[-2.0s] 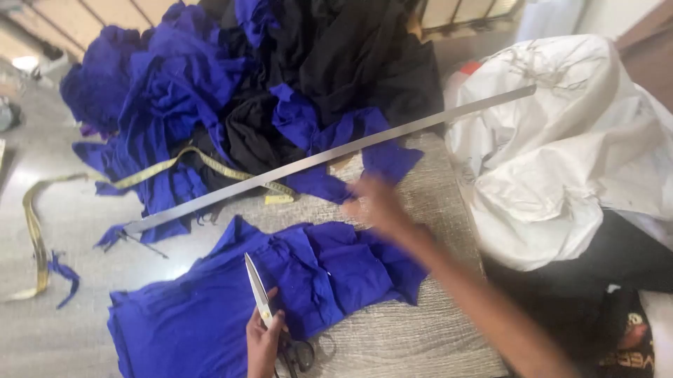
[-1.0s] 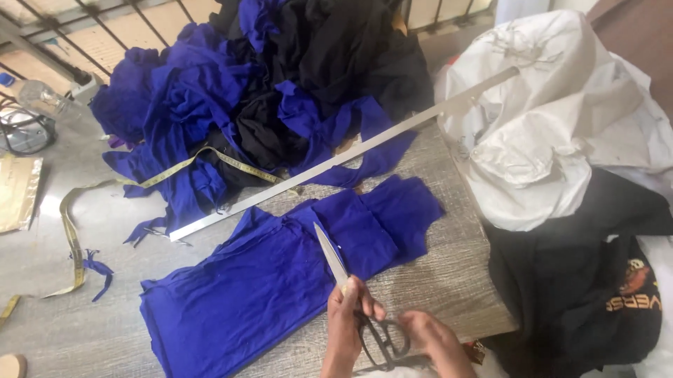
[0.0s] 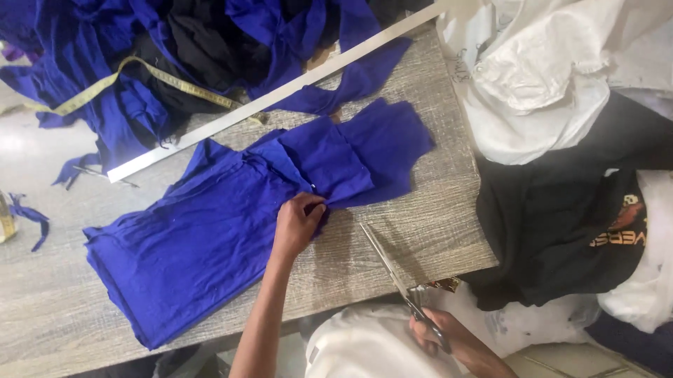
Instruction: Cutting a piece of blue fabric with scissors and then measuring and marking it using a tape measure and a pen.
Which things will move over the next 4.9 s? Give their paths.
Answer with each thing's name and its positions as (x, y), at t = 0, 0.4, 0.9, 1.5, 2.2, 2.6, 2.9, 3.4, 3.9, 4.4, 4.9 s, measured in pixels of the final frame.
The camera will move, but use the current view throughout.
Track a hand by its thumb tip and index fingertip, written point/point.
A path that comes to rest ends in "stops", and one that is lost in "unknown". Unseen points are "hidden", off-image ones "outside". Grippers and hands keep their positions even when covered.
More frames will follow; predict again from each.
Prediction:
black-handled tailor scissors: (400, 286) (366, 275) (362, 273) (356, 255) (360, 253) (362, 257) (370, 256) (393, 253) (394, 247) (396, 246) (415, 248)
left hand: (322, 207)/(326, 202) (310, 217)/(318, 209) (317, 212)/(292, 192) (294, 276)/(304, 261) (318, 229)/(324, 234) (319, 229)/(326, 233) (320, 228)/(326, 234) (341, 221)/(349, 222) (339, 211)/(352, 214) (341, 213)/(352, 215) (179, 218)/(197, 217)
right hand: (413, 328)/(411, 330) (371, 311)/(375, 314) (361, 312)/(368, 315) (360, 298)/(366, 297) (365, 294)/(375, 295) (366, 301)/(373, 302) (377, 295)/(378, 299) (395, 288)/(397, 296) (398, 284)/(402, 293) (398, 284)/(402, 291) (426, 279)/(424, 292)

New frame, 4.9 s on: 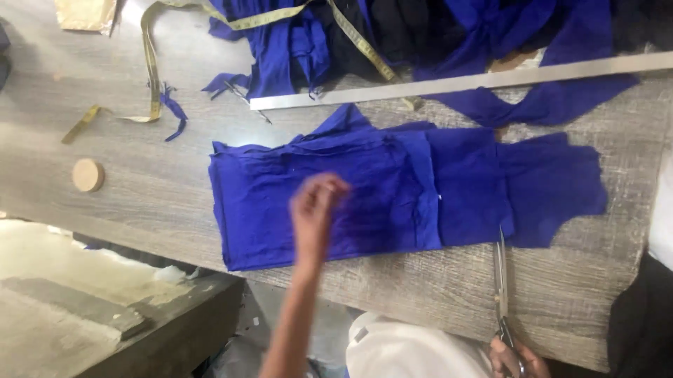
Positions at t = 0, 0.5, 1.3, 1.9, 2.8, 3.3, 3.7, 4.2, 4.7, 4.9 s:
black-handled tailor scissors: (502, 302) (504, 313) (511, 290) stops
yellow tape measure: (231, 24) (231, 24) (370, 136) (380, 255) (517, 291) outside (653, 339) (645, 288) (636, 279) (639, 280)
left hand: (333, 185)/(344, 189) (368, 78)/(364, 84) (479, 250)/(480, 246) (336, 229)/(333, 220) (351, 252)/(362, 263) (540, 316)/(558, 325) (441, 245)/(458, 246) (481, 283)/(484, 290) (468, 288)/(473, 286) (473, 283)/(479, 291)
right hand: (503, 340)/(493, 351) (483, 353)/(494, 346) (512, 301)/(512, 285) unknown

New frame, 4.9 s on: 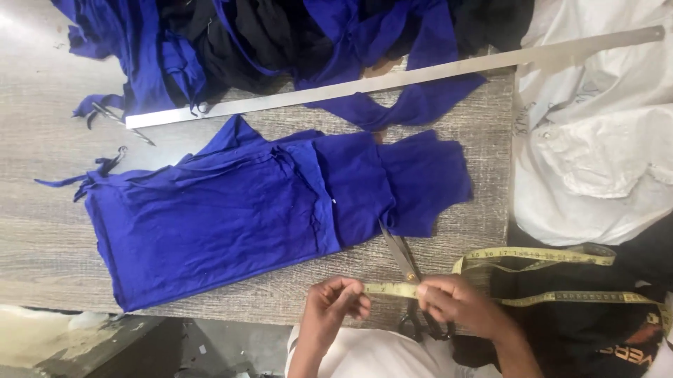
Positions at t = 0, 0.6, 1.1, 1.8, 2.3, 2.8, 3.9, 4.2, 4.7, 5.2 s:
yellow tape measure: (500, 255) (495, 231) (484, 232) (486, 229) (483, 229) (484, 233) (413, 222) (426, 224) (457, 229) (465, 230)
black-and-white striped pen: (124, 125) (124, 125) (124, 125) (124, 125) (124, 125) (124, 125) (128, 139) (130, 142) (345, 206) (360, 211)
left hand: (358, 285)/(364, 292) (349, 276)/(351, 272) (321, 260)/(320, 233) (324, 257)/(323, 236) (325, 256)/(323, 232) (325, 260)/(322, 234) (316, 254)/(318, 255) (315, 257)/(307, 232) (319, 262)/(319, 232) (337, 249)/(322, 231)
right hand: (417, 291)/(417, 311) (383, 237)/(384, 247) (359, 223)/(365, 233) (360, 218)/(364, 229) (361, 220)/(364, 230) (362, 220)/(364, 230) (124, 151)/(140, 153) (149, 154)/(158, 148) (331, 218)/(334, 221) (344, 216)/(341, 216)

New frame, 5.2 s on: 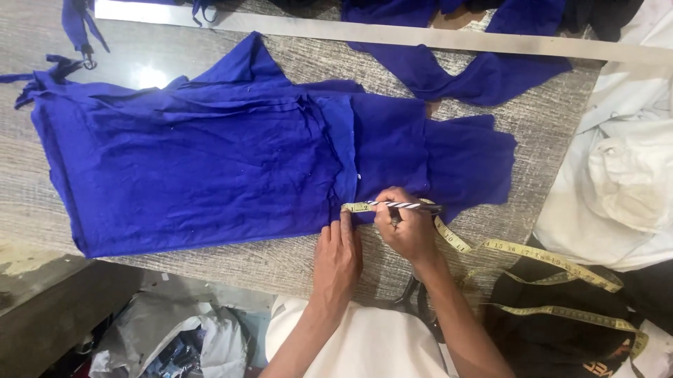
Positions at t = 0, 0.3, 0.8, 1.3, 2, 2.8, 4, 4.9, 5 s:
black-handled tailor scissors: (419, 278) (419, 278) (419, 278) (419, 278) (419, 278) (419, 278) (417, 281) (391, 311) (383, 297)
yellow tape measure: (515, 249) (515, 248) (525, 252) (488, 260) (155, 116) (101, 110) (167, 135) stops
black-and-white striped pen: (405, 206) (403, 212) (414, 224) (374, 259) (427, 257) (475, 163) (331, 49) stops
left hand: (357, 234)/(344, 211) (358, 234)/(346, 211) (357, 237)/(345, 215) (345, 280)/(359, 260) (73, 60)/(89, 19) (262, 47)/(250, 13) (396, 312)/(405, 312) (349, 279)/(359, 273) (343, 275)/(364, 264)
right hand: (379, 203)/(376, 203) (379, 204)/(376, 203) (391, 212)/(384, 209) (371, 267)/(360, 262) (387, 266)/(406, 239) (451, 195)/(461, 222) (400, 329)/(422, 311) (397, 373)/(385, 354) (380, 362)/(376, 347)

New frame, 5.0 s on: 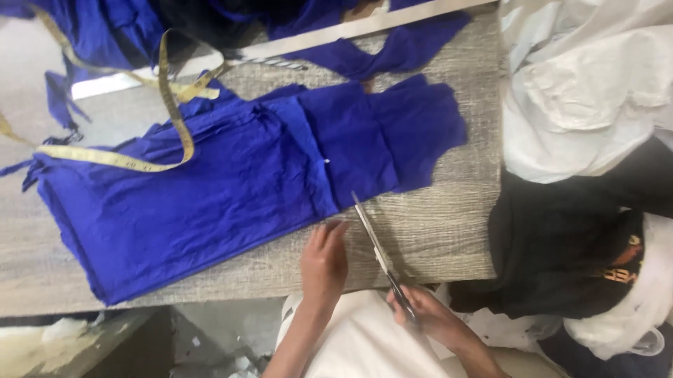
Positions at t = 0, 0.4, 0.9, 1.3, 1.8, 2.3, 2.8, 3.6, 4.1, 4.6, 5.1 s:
black-handled tailor scissors: (381, 258) (352, 239) (349, 236) (347, 233) (349, 231) (342, 214) (340, 212) (333, 195) stops
left hand: (332, 242)/(346, 224) (325, 226)/(337, 200) (325, 228)/(339, 200) (325, 228)/(338, 199) (324, 162)/(306, 134) (321, 161)/(307, 133) (320, 160)/(305, 133) stops
right hand: (393, 314)/(388, 306) (358, 291)/(359, 287) (358, 275)/(363, 281) (359, 271)/(370, 291) (353, 268)/(368, 285) (340, 265)/(359, 271) (339, 252)/(358, 273) (330, 244)/(357, 259) (326, 248)/(351, 255) (340, 243)/(356, 259) (336, 239)/(360, 251)

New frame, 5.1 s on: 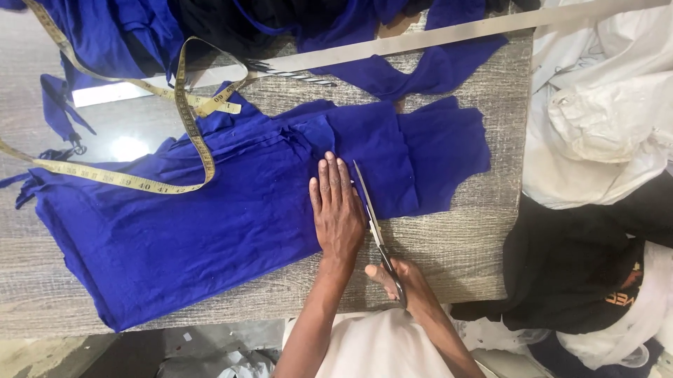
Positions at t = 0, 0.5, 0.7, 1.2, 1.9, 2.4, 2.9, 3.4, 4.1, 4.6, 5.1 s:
black-handled tailor scissors: (376, 232) (376, 232) (373, 219) (372, 221) (373, 219) (368, 210) (369, 209) (364, 202) (360, 190) (359, 188) (359, 183)
right hand: (367, 270)/(390, 281) (368, 267)/(392, 279) (367, 260)/(389, 272) (363, 267)/(378, 272) (367, 256)/(381, 268) (355, 248)/(378, 260) (361, 246)/(382, 258) (358, 237)/(378, 253) (349, 229)/(374, 241) (352, 226)/(369, 242) (351, 216)/(372, 233)

